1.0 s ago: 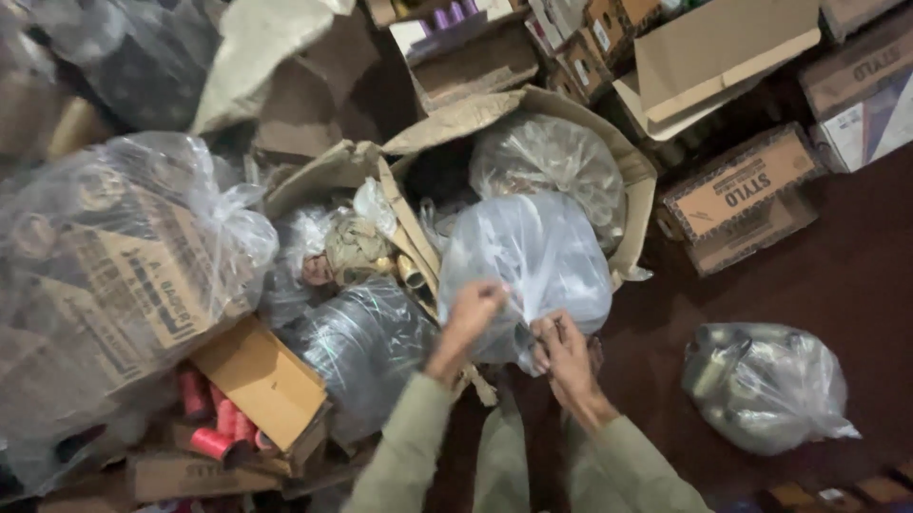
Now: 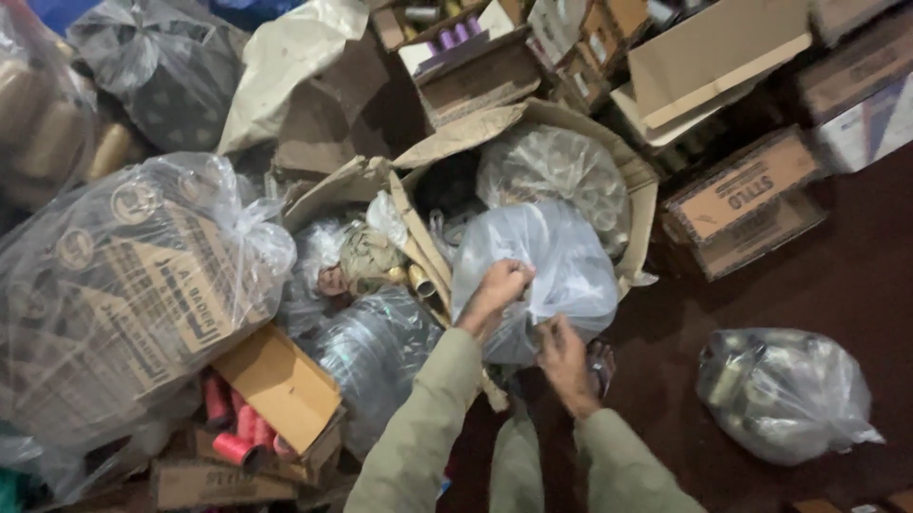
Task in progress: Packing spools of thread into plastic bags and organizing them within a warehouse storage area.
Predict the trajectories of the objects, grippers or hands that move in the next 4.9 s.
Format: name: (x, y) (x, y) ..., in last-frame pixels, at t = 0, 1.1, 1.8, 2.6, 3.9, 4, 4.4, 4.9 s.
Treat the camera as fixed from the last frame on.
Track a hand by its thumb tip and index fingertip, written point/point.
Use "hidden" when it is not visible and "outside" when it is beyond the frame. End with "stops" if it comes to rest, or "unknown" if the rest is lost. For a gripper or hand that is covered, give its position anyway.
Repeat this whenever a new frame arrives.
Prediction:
left hand: (534, 273)/(532, 281) (529, 283)/(521, 279) (526, 291)/(530, 280) (526, 289)/(532, 278) (541, 292)/(545, 295) (540, 294)/(547, 291) (536, 300)/(538, 292) (540, 302)/(536, 285)
right hand: (543, 324)/(541, 333) (530, 289)/(529, 280) (530, 283)/(522, 287) (532, 273)/(523, 289) (538, 299)/(545, 295) (538, 298)/(549, 295) (538, 306)/(550, 302) (540, 306)/(547, 302)

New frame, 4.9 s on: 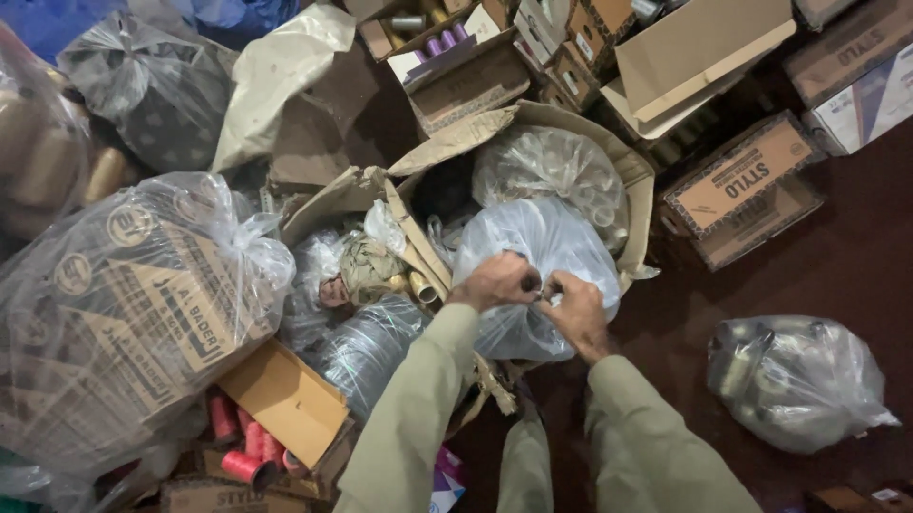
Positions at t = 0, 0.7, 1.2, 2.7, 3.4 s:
left hand: (541, 299)/(536, 283) (531, 291)/(541, 280) (542, 285)/(535, 283) (539, 294)/(538, 294) (530, 261)/(530, 259)

